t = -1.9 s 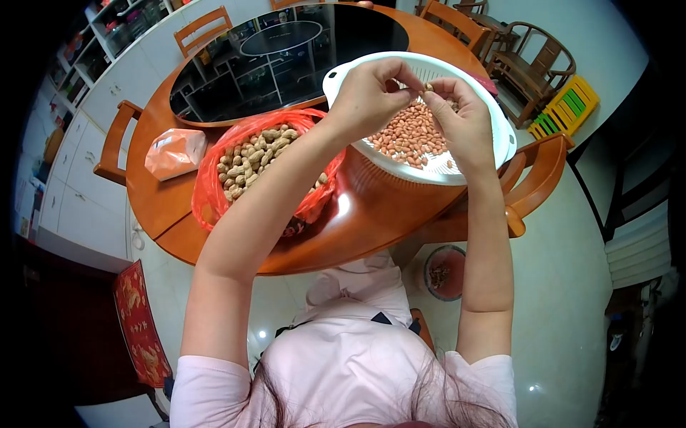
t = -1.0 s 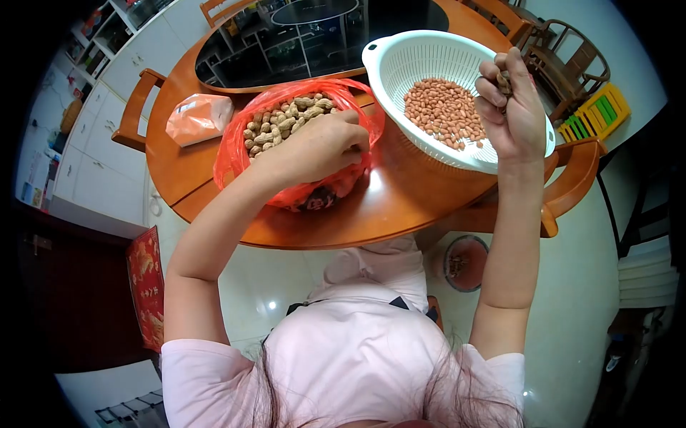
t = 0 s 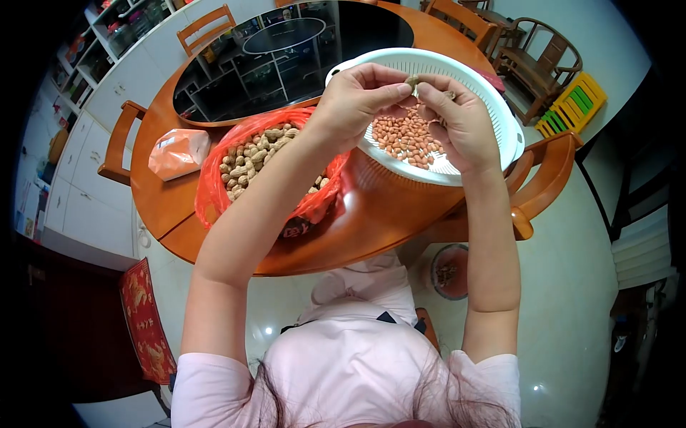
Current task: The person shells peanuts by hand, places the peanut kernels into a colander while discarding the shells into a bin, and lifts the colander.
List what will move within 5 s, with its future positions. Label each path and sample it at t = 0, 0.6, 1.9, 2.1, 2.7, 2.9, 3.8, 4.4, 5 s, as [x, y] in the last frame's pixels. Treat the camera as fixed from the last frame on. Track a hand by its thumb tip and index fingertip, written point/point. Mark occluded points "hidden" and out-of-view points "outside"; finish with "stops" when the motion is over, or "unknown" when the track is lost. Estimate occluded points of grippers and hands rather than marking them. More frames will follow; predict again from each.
handful of peanut shells: [448, 96] [458, 100] [474, 101] [472, 102] [473, 101] [476, 106] [469, 246] [461, 286] hidden
peanut pod: [414, 83] [425, 94] [437, 90] [438, 87] [442, 88] [450, 102] hidden hidden hidden
left hand: [405, 86]/[405, 79] [419, 91]/[425, 93] [425, 83]/[434, 89] [429, 91]/[434, 92] [435, 86]/[428, 88] [444, 94]/[437, 96] [480, 241]/[488, 227] [458, 278]/[471, 270] [351, 236]/[364, 220]
right hand: [426, 89]/[416, 84] [430, 87]/[430, 85] [448, 86]/[444, 78] [445, 88]/[439, 79] [450, 87]/[446, 84] [458, 90]/[454, 91] [502, 206]/[483, 204] [475, 272]/[469, 270] [489, 277]/[475, 276]

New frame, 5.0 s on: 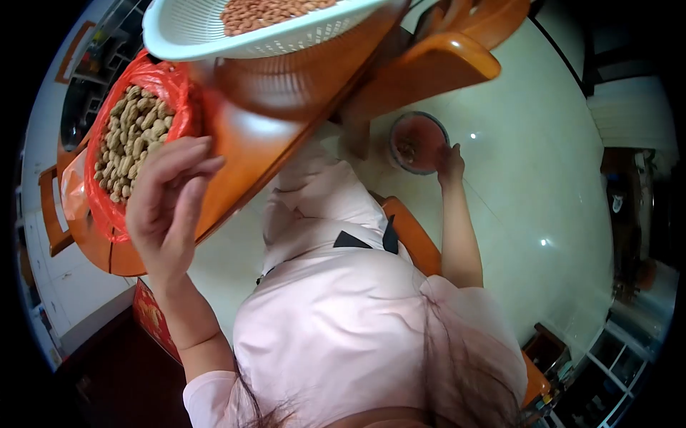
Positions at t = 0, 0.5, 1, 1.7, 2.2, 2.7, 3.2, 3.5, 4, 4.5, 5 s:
peanut pod: hidden hidden hidden [79, 117] [84, 117] [85, 117] [87, 110] [93, 108] [90, 105] [87, 105] [80, 116]
left hand: [195, 179]/[200, 150] [121, 197]/[108, 179] [115, 209]/[96, 189] [66, 124]/[77, 113] [77, 128]/[83, 123] [74, 128]/[86, 119] [82, 117]/[91, 110] [84, 113]/[91, 109] [78, 117]/[85, 114] [76, 116]/[86, 103] [68, 123]/[78, 107]
right hand: [459, 142]/[442, 143] [216, 181]/[202, 172] [134, 147]/[122, 148] [82, 123]/[79, 111] [91, 115]/[85, 109] [92, 119]/[88, 113] [91, 109]/[91, 106] [91, 99]/[93, 98] [90, 86]/[91, 89] [90, 95]/[91, 88] [102, 84]/[101, 82]

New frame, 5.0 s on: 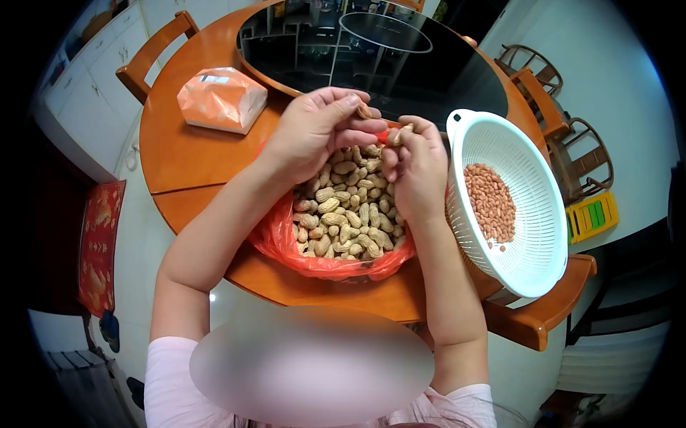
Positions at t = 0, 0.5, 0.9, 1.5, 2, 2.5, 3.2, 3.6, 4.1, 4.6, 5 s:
peanut pod: hidden hidden hidden [384, 130] [381, 128] [388, 128] [411, 161] hidden hidden hidden hidden
left hand: [354, 95]/[367, 98] [519, 154]/[512, 146] [361, 66]/[387, 74] [366, 123]/[369, 116] [373, 133]/[373, 127] [381, 135]/[378, 132] [358, 155]/[362, 144] [365, 146]/[367, 140] [374, 123]/[383, 126] [378, 129]/[383, 133] [381, 136]/[383, 135]
right hand: [404, 130]/[399, 120] [392, 135]/[397, 131] [414, 126]/[401, 120] [391, 133]/[384, 127] [385, 138]/[385, 126] [392, 134]/[391, 130] [425, 119]/[410, 128] [406, 126]/[394, 129] [389, 138]/[390, 121] [397, 132]/[393, 116] [392, 136]/[389, 126]

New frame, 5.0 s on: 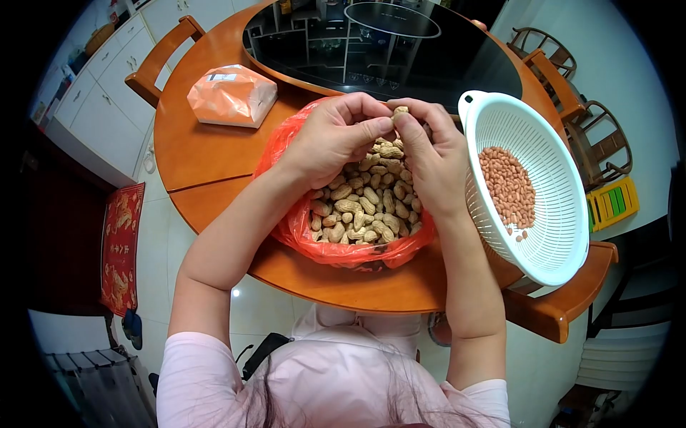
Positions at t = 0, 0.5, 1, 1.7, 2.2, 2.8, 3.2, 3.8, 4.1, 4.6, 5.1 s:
peanut pod: [400, 112] [399, 113] [396, 119] [395, 119] [397, 124] [401, 137] [400, 135] [393, 118] [395, 115] [403, 114] [403, 114]
left hand: [388, 118]/[391, 118] [390, 120]/[394, 121] [387, 118]/[392, 111] [390, 120]/[398, 115] [393, 123]/[398, 118] [394, 132]/[391, 134] [393, 129]/[390, 131] [384, 107]/[385, 110] [382, 100]/[393, 105] [391, 116]/[395, 125] [394, 116]/[404, 121]
right hand: [400, 118]/[396, 108] [398, 119]/[397, 109] [398, 124]/[395, 109] [397, 129]/[406, 116] [401, 134]/[410, 121] [400, 144]/[413, 138] [397, 141]/[412, 136] [403, 127]/[416, 129] [421, 117]/[421, 108] [402, 121]/[400, 107] [409, 115]/[400, 106]

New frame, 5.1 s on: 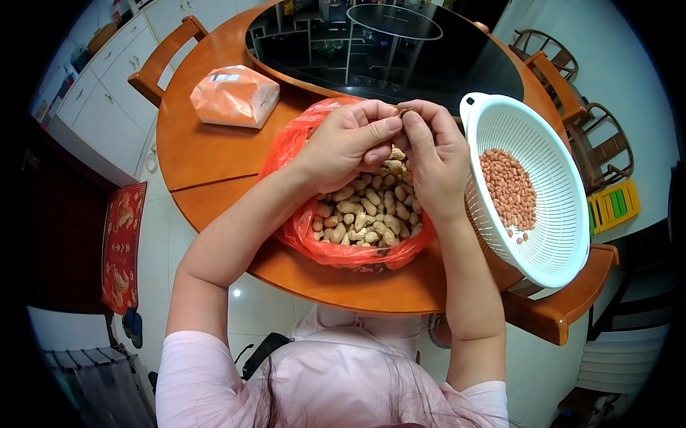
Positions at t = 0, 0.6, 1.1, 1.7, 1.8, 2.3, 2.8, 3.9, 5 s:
peanut pod: [404, 116] [401, 115] [400, 124] [403, 134] [405, 132] [403, 131] [398, 131] [394, 117] [394, 133]
left hand: [395, 118]/[405, 123] [392, 117]/[399, 126] [394, 123]/[398, 129] [395, 132]/[402, 129] [396, 132]/[403, 128] [393, 125]/[386, 122] [387, 119]/[388, 119] [384, 112]/[397, 109] [388, 126]/[389, 122]
right hand: [410, 117]/[402, 108] [401, 117]/[398, 108] [408, 124]/[405, 119] [543, 141]/[553, 120] [512, 131]/[518, 110] [413, 128]/[404, 123] [411, 127]/[405, 131] [401, 125]/[398, 115] [407, 129]/[400, 118]

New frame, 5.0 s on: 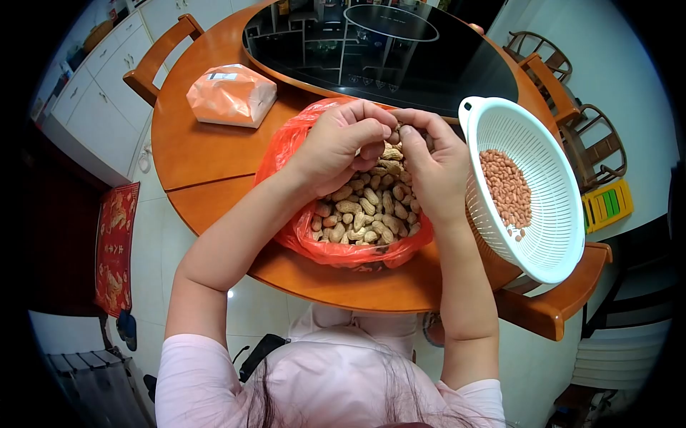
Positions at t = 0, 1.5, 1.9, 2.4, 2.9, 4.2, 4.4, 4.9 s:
peanut pod: [393, 134] [394, 122] [396, 122] [395, 118] [390, 114] hidden hidden hidden
left hand: [388, 126]/[389, 122] [383, 111]/[394, 122] [386, 116]/[395, 127] [384, 113]/[393, 124] [383, 106]/[391, 124] [354, 88]/[370, 93] [342, 78]/[355, 82] [383, 115]/[389, 123]
right hand: [406, 129]/[399, 119] [422, 122]/[409, 113] [399, 131]/[407, 122] [398, 130]/[409, 122] [416, 126]/[419, 118] [394, 147]/[398, 146] [398, 157]/[401, 151] [397, 132]/[405, 119]

